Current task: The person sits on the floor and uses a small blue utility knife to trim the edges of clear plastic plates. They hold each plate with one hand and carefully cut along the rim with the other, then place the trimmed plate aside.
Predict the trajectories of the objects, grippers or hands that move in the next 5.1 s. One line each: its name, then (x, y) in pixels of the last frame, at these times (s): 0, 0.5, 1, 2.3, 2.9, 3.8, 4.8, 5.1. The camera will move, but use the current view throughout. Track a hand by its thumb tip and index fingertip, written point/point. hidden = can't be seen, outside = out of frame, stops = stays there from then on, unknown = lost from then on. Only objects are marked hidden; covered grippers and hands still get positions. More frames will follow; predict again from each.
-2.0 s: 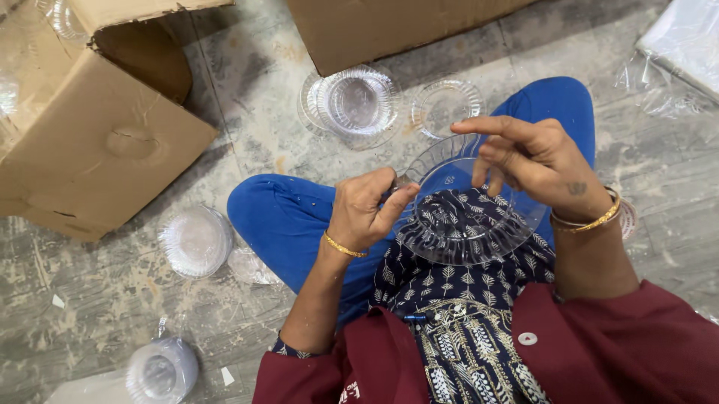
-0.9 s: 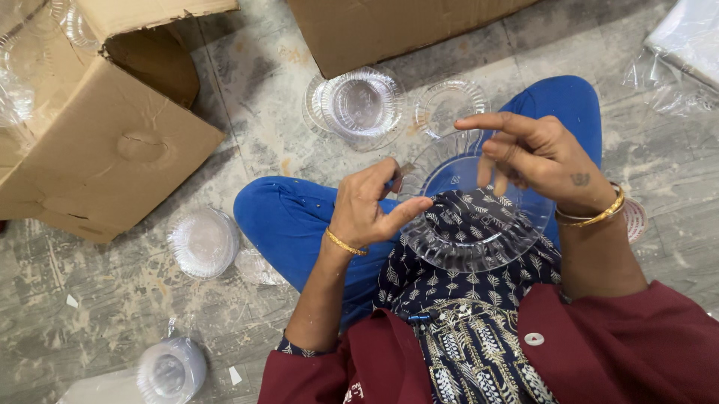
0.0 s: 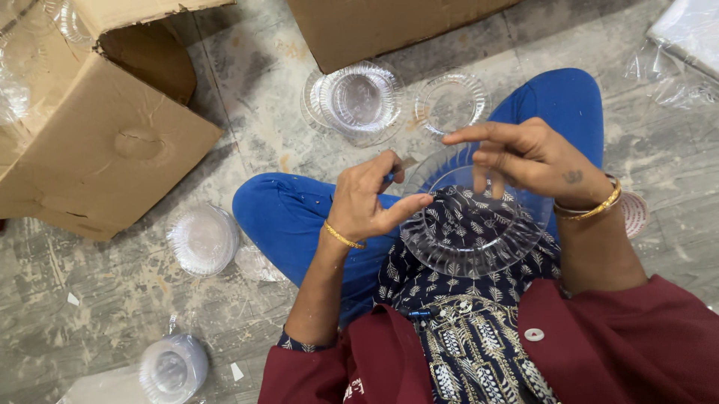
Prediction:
small blue utility knife: (390, 177) (401, 192) (392, 188) (398, 185) (400, 198) (370, 169) (383, 156) (389, 150)
clear fluted plastic plate: (474, 209) (473, 214) (471, 210) (470, 219) (471, 223) (450, 181) (458, 172) (462, 156)
left hand: (431, 201)/(394, 183) (432, 196)/(396, 197) (426, 195)/(390, 193) (429, 191)/(396, 189) (426, 215)/(399, 207) (401, 167)/(385, 166) (414, 159)/(389, 160) (417, 148)/(394, 157)
right hand: (479, 155)/(447, 138) (475, 170)/(439, 155) (477, 160)/(445, 146) (473, 170)/(435, 153) (466, 174)/(432, 161) (474, 142)/(460, 130) (479, 127)/(464, 120) (484, 104)/(469, 102)

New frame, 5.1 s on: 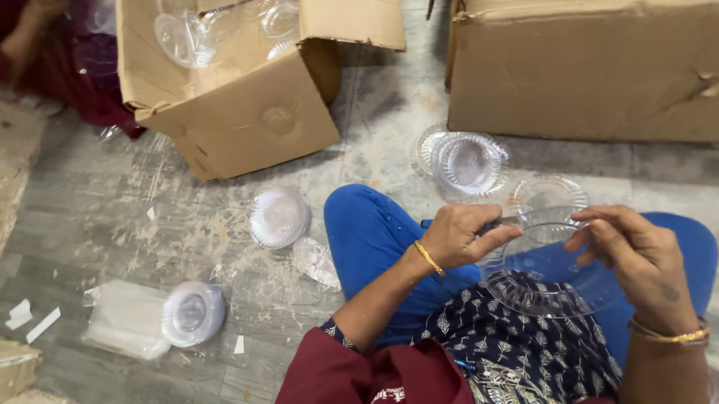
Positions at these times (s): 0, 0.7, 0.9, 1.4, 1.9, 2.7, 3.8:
small blue utility knife: (488, 226) (487, 223) (488, 227) (492, 229) (489, 225) (498, 223) (495, 240)
clear fluted plastic plate: (550, 261) (561, 257) (560, 259) (564, 262) (559, 264) (555, 278) (564, 287)
left hand: (517, 235)/(488, 233) (519, 236)/(487, 228) (519, 234)/(488, 233) (521, 238)/(489, 236) (520, 229)/(512, 214) (531, 248)/(507, 230) (528, 259)/(496, 249)
right hand: (595, 225)/(578, 217) (609, 219)/(593, 212) (614, 224)/(597, 215) (617, 225)/(602, 217) (602, 227)/(588, 219) (587, 243)/(576, 232) (588, 247)/(578, 238)

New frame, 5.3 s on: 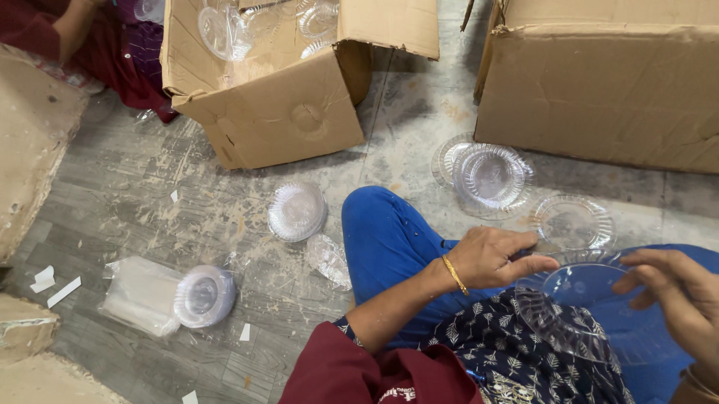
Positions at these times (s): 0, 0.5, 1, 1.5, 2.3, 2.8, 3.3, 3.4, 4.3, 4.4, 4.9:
small blue utility knife: (515, 250) (503, 257) (505, 264) (494, 291) (504, 271) (503, 268) (493, 256) (496, 258) (499, 272) (509, 275) (503, 266)
clear fluted plastic plate: (595, 305) (576, 316) (576, 332) (568, 344) (565, 336) (569, 338) (562, 317) (563, 318) (568, 326) (568, 326) (573, 320)
left hand: (549, 269)/(518, 259) (534, 273)/(517, 267) (529, 315)/(499, 271) (522, 327)/(488, 291) (524, 318)/(492, 276) (528, 309)/(506, 276) (521, 277)/(508, 262) (525, 281)/(504, 268) (530, 288)/(498, 274) (533, 290)/(504, 279) (533, 282)/(495, 270)
right hand: (644, 269)/(628, 258) (631, 275)/(614, 267) (613, 286)/(596, 277) (597, 288)/(579, 286) (597, 281)/(581, 279) (594, 285)/(579, 283) (601, 284)/(591, 275) (600, 286)/(588, 275) (603, 285)/(591, 276) (604, 285)/(590, 275) (612, 283)/(599, 275)

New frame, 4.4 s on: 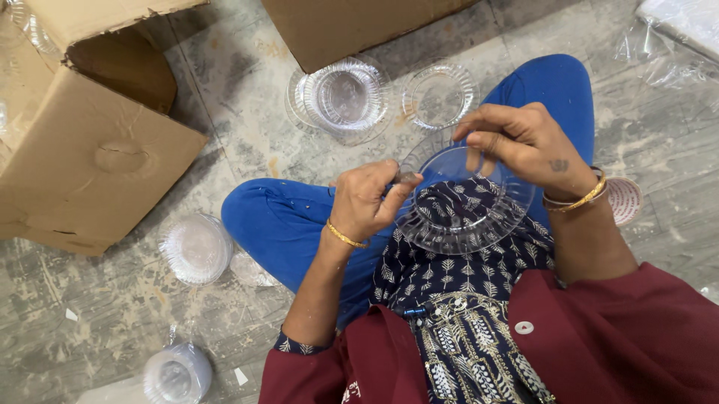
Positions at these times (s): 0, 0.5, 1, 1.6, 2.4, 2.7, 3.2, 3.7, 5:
small blue utility knife: (394, 180) (386, 174) (382, 168) (383, 168) (378, 168) (341, 159) (375, 152) (372, 150) (275, 159)
clear fluted plastic plate: (464, 191) (466, 182) (465, 179) (464, 176) (455, 178) (414, 133) (413, 155) (410, 151) (422, 92)
left hand: (419, 180)/(394, 186) (416, 173)/(383, 182) (414, 173)/(379, 177) (415, 171)/(385, 176) (400, 159)/(394, 153) (357, 139)/(357, 131) (394, 128)/(386, 99) (392, 125)/(383, 98) (279, 129)/(274, 126)
right hand: (472, 136)/(457, 134) (476, 130)/(464, 129) (477, 126)/(465, 124) (480, 121)/(467, 117) (468, 126)/(457, 126) (471, 109)/(460, 77) (485, 93)/(468, 66) (481, 88)/(470, 81) (467, 64)/(466, 66)

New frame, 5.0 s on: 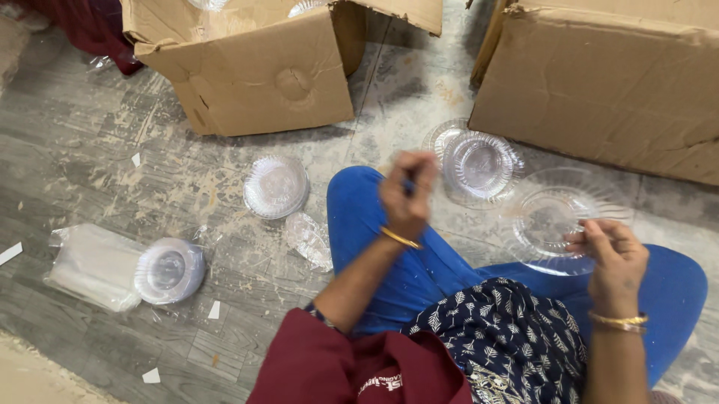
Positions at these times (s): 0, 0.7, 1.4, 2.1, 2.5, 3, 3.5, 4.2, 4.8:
small blue utility knife: (409, 183) (255, 196) (232, 202) (387, 222) (440, 215) (454, 227) (457, 238) (462, 231) (464, 238)
clear fluted plastic plate: (558, 221) (502, 230) (488, 243) stops
clear fluted plastic plate: (275, 186) (276, 184) (263, 176) (485, 205) (496, 263) (506, 276) (512, 283) (519, 282) (517, 293)
left hand: (430, 166)/(430, 161) (271, 186)/(242, 193) (233, 189)/(228, 194) (412, 201)/(409, 190) (478, 245)/(447, 217) (482, 242)/(445, 236) (486, 250)/(449, 248) (490, 242)/(458, 239) (494, 251)/(463, 248)
right hand: (590, 224)/(586, 224) (533, 233)/(525, 224) (535, 227)/(549, 214) (525, 234)/(536, 206) (544, 259)/(546, 240) (554, 261)/(548, 242) (556, 259)/(545, 243) (564, 258)/(554, 241) (564, 258)/(553, 242)

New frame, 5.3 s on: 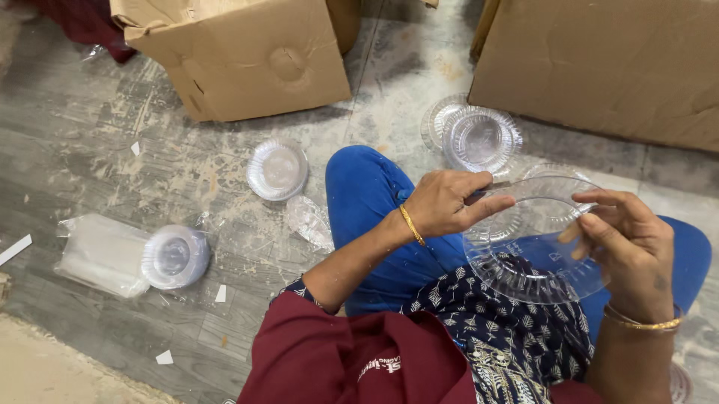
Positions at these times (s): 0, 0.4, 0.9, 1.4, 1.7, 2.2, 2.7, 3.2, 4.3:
small blue utility knife: (477, 192) (476, 197) (470, 195) (476, 201) (445, 195) (459, 199) (474, 215) (476, 206) (468, 200)
clear fluted plastic plate: (536, 238) (532, 242) (530, 244) (533, 246) (525, 251) (521, 262) (518, 268) (528, 260) (530, 250)
left hand: (509, 206)/(479, 201) (501, 210)/(468, 208) (499, 213)/(465, 204) (501, 214)/(475, 208) (478, 218)/(456, 204) (489, 230)/(477, 197) (493, 230)/(469, 224) (501, 229)/(470, 215) (495, 201)/(493, 196)
right hand: (586, 220)/(580, 198) (580, 221)/(572, 201) (578, 225)/(572, 204) (581, 226)/(574, 204) (574, 231)/(567, 210) (563, 240)/(553, 219) (557, 245)/(544, 225) (570, 237)/(558, 217) (572, 228)/(562, 209)

